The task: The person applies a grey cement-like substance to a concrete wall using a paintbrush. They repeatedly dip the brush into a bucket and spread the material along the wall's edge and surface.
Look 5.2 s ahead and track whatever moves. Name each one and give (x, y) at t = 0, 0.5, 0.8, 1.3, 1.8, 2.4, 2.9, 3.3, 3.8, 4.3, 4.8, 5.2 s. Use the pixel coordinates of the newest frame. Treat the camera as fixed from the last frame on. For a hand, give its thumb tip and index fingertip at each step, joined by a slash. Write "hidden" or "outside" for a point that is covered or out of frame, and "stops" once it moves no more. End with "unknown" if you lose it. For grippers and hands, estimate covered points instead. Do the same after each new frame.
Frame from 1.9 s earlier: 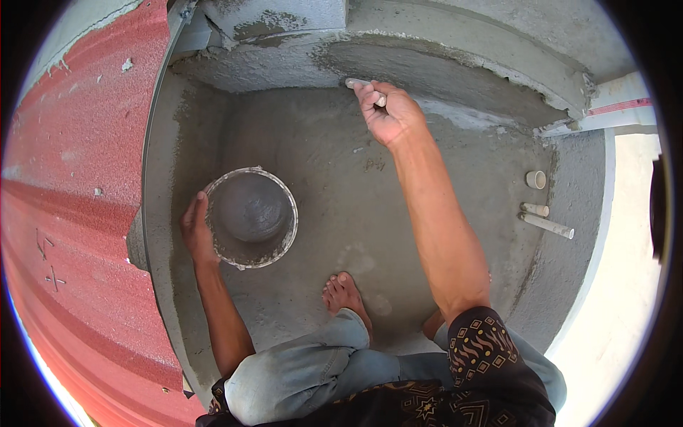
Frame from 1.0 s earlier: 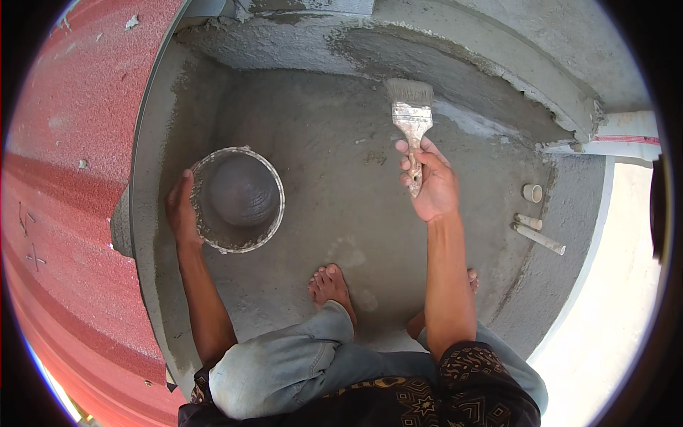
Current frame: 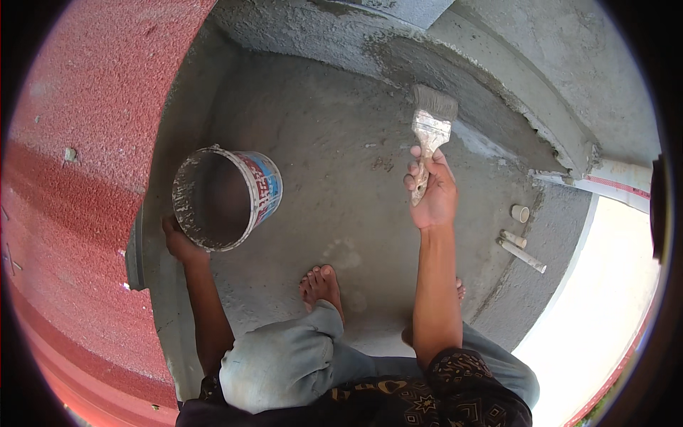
blue and white plastic bucket: (225, 199) (232, 186) (232, 186) (232, 186) (232, 186) (232, 186) (232, 186) (232, 186) (228, 182) (278, 180) (277, 177) (281, 171)
wide paintbrush: (430, 133) (370, 182) (394, 158) (391, 168) stops
steel trowel with wooden handle: hidden hidden outside outside outside outside (253, 381) (339, 325) (418, 211) (298, 200) (276, 187) (272, 182)
left hand: (170, 215)/(184, 205) (304, 294)/(306, 298) (288, 376)/(301, 383) (329, 398)/(329, 396) (338, 419)/outside (341, 423)/outside (289, 387)/(281, 385) (361, 329)/(343, 315) (185, 195)/(180, 190) (220, 181)/(225, 153) (216, 175)/(225, 149) (222, 163)/(231, 140)
right hand: (431, 162)/(425, 141) (393, 202)/(377, 185) (411, 175)/(393, 162) (408, 163)/(407, 151) (308, 265)/(310, 242) (282, 271)/(289, 238) (368, 338)/(370, 313) (338, 318)/(324, 291) (416, 227)/(414, 210) (363, 211)/(346, 179) (310, 215)/(308, 207) (308, 211)/(309, 204)

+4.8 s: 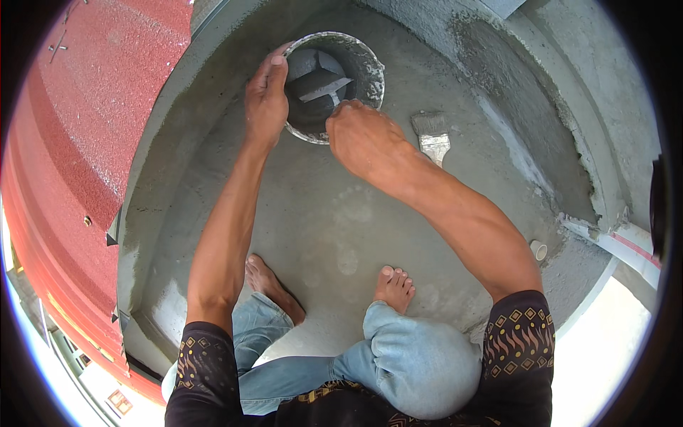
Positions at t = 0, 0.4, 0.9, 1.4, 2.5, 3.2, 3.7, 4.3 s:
blue and white plastic bucket: (331, 88) (337, 85) (341, 85) (337, 82) (346, 79) (350, 84) stops
steel trowel with wooden handle: (327, 91) (325, 84) (329, 102) (333, 102) (340, 64) (349, 80) (337, 97) (357, 89)
left hand: (280, 55)/(296, 46) (290, 48)/(305, 41) (302, 41)/(317, 36) (303, 37)/(317, 32) (321, 32)/(333, 29) (323, 40)/(333, 36) (312, 49)/(324, 41) (335, 47)/(342, 41)
right hand: (345, 137)/(345, 133) (344, 131)/(348, 129) (350, 142)/(355, 142) (359, 135)/(361, 130) (377, 110)/(376, 94) (365, 133)/(373, 137) (358, 140)/(361, 139) (372, 137)/(377, 138)

